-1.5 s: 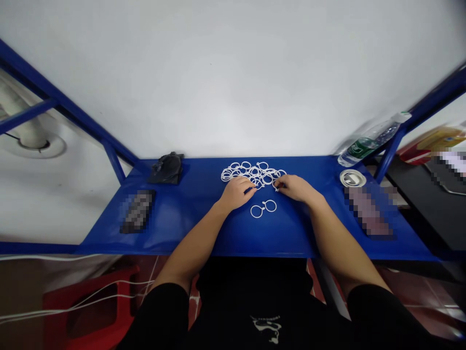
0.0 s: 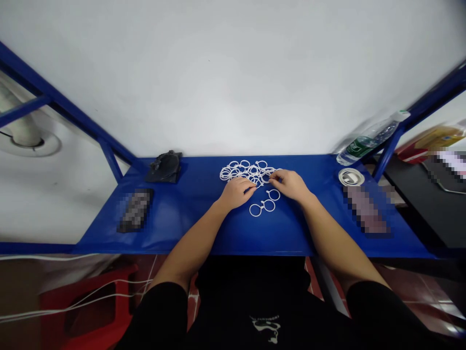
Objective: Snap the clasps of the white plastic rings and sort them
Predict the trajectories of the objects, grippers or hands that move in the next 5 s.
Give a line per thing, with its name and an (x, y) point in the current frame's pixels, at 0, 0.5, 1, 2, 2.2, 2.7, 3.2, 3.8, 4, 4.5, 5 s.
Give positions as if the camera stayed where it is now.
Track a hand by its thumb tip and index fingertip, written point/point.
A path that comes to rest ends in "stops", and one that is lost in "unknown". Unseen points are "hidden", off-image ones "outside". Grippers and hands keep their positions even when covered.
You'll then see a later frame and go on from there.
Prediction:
white plastic ring: (280, 173) (279, 173) (272, 174) (259, 186) (260, 186) (260, 199) stops
white plastic ring: hidden hidden hidden hidden hidden hidden (275, 172) (267, 175) (258, 182) (260, 186) (260, 187)
left hand: (256, 187)/(256, 188) (256, 187)/(256, 188) (256, 187)/(257, 186) (255, 185)/(255, 186) (257, 186)/(257, 187) (258, 190)/(259, 190) (261, 194)/(265, 189) (255, 186)/(258, 179) (254, 185)/(257, 177) (257, 187)/(258, 188) (258, 189)/(257, 192)
right hand: (271, 180)/(271, 181) (279, 176)/(275, 168) (271, 175)/(269, 173) (261, 186)/(256, 185) (264, 186)/(261, 186) (272, 178)/(266, 177) (274, 177)/(269, 172) (269, 178)/(265, 168) (261, 186)/(256, 178) (261, 187)/(258, 188) (261, 188)/(259, 190)

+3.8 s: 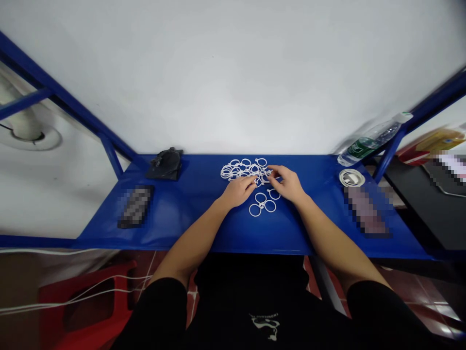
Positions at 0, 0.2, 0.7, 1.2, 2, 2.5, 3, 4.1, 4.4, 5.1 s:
white plastic ring: (267, 174) (259, 180) (260, 185) (260, 186) (257, 195) stops
white plastic ring: hidden (275, 173) (275, 173) (275, 173) (275, 174) (277, 174) (280, 175) (268, 181) (261, 183) (260, 183)
left hand: (255, 185)/(259, 178) (255, 183)/(258, 176) (258, 186)/(258, 187) (258, 187)/(257, 190) (264, 196)/(262, 195) (261, 192)/(260, 188) (249, 181)/(248, 177) (253, 184)/(255, 180) (258, 186)/(260, 184) (256, 183)/(258, 184)
right hand: (269, 177)/(266, 167) (262, 185)/(256, 176) (261, 186)/(258, 187) (262, 187)/(260, 189) (276, 175)/(270, 168) (277, 178)/(274, 169) (276, 177)/(275, 177) (265, 183)/(264, 182) (260, 187)/(259, 186) (261, 182)/(260, 183)

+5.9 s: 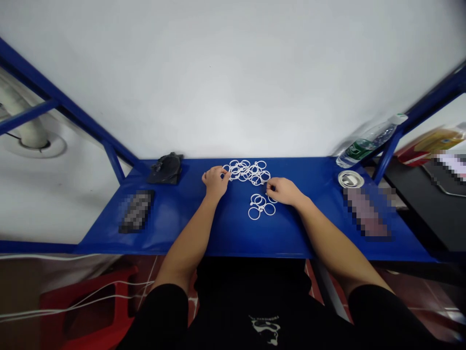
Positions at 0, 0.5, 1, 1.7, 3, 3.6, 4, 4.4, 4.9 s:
white plastic ring: (226, 175) (258, 184) (258, 182) (258, 192) stops
white plastic ring: hidden hidden hidden (265, 176) (266, 177) (267, 178) (257, 184) (259, 184) (259, 190)
left hand: (228, 173)/(227, 175) (257, 190)/(256, 190) (255, 187)/(255, 180) (254, 190)/(251, 195) (258, 195)/(254, 195) (255, 189)/(254, 190) (253, 184)/(255, 182) (255, 185)/(258, 186) (260, 191)/(262, 192)
right hand: (269, 191)/(271, 193) (260, 191)/(258, 181) (261, 191)/(261, 188) (263, 195)/(265, 195) (267, 180)/(264, 175) (268, 181)/(266, 182) (260, 191)/(258, 190) (259, 190)/(261, 191) (262, 185)/(260, 186)

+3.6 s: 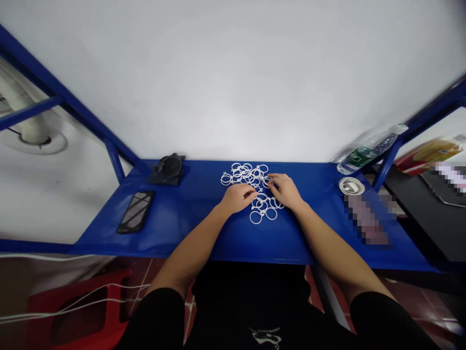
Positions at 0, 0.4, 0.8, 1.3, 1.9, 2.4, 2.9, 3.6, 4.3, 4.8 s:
white plastic ring: (268, 182) (259, 187) (261, 188) (261, 193) (249, 198) stops
white plastic ring: hidden hidden hidden hidden hidden (228, 179) (227, 178) (234, 182) (236, 188) (240, 186)
left hand: (256, 192)/(255, 194) (255, 188)/(257, 186) (257, 189)/(259, 189) (262, 195)/(263, 196) (251, 188)/(252, 187) (226, 176)/(223, 173) (223, 175)/(224, 176) (232, 180)/(223, 188) (238, 186)/(242, 185) (248, 189)/(244, 186)
right hand: (269, 185)/(268, 186) (261, 195)/(260, 194) (261, 194)/(263, 195) (264, 189)/(262, 190) (267, 188)/(263, 180) (274, 184)/(268, 183) (278, 181)/(273, 176) (273, 180)/(271, 181) (270, 184)/(270, 187) (271, 181)/(269, 183)

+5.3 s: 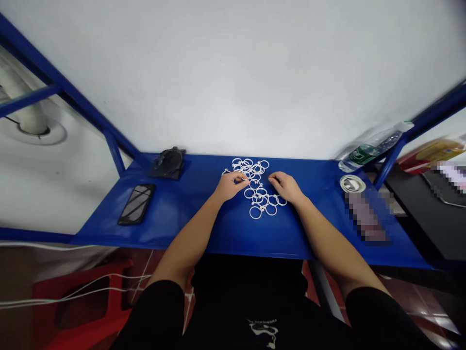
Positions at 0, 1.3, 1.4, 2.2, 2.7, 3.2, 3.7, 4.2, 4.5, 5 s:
white plastic ring: (240, 180) (239, 175) (240, 175) (254, 183) (257, 185) (258, 182) (257, 182) (259, 182) (245, 198) (245, 198)
left hand: (248, 181)/(247, 180) (244, 175)/(245, 174) (245, 176)/(246, 175) (250, 181)/(249, 183) (255, 187)/(257, 189) (258, 185)/(259, 178) (258, 185)/(259, 185) (259, 185)/(262, 185) (236, 169)/(236, 168) (229, 167)/(228, 167)
right hand: (271, 178)/(269, 180) (270, 180)/(266, 180) (270, 180)/(266, 180) (262, 187)/(260, 184) (263, 184)/(263, 186) (263, 184)/(261, 183) (262, 187)/(255, 183) (263, 185)/(257, 183) (264, 186)/(260, 186) (263, 189)/(256, 186)

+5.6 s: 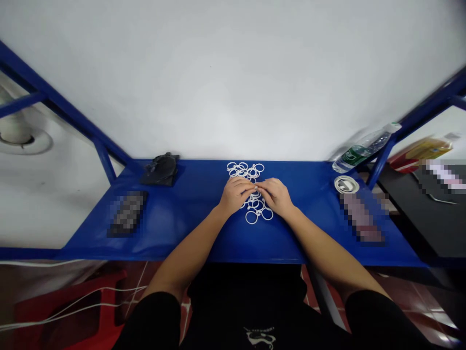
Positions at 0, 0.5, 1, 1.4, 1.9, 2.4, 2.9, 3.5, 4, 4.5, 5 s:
white plastic ring: (255, 187) (256, 188) (242, 190) (242, 190) (242, 190) (242, 190) (242, 190) (242, 190) hidden hidden hidden
white plastic ring: hidden hidden (235, 178) (234, 178) (255, 187) (255, 188) (253, 193) hidden hidden hidden hidden
white plastic ring: hidden hidden hidden hidden hidden hidden (236, 177) (233, 177) (253, 186) (255, 188) (255, 193)
left hand: (255, 189)/(256, 188) (257, 188)/(259, 190) (235, 180)/(235, 177) (234, 178)/(234, 180) (258, 191)/(255, 185) (260, 193)/(259, 182) (234, 178)/(235, 175) (228, 179)/(230, 177) (252, 189)/(253, 187) (254, 189)/(254, 188) (251, 195)/(251, 193)
right hand: (258, 190)/(252, 185) (257, 189)/(256, 189) (256, 193)/(254, 193) (256, 193)/(253, 192) (260, 189)/(255, 183) (260, 191)/(258, 190) (258, 192)/(255, 190) (257, 193)/(254, 188) (256, 194)/(252, 182) (256, 195)/(252, 184) (261, 185)/(257, 175)

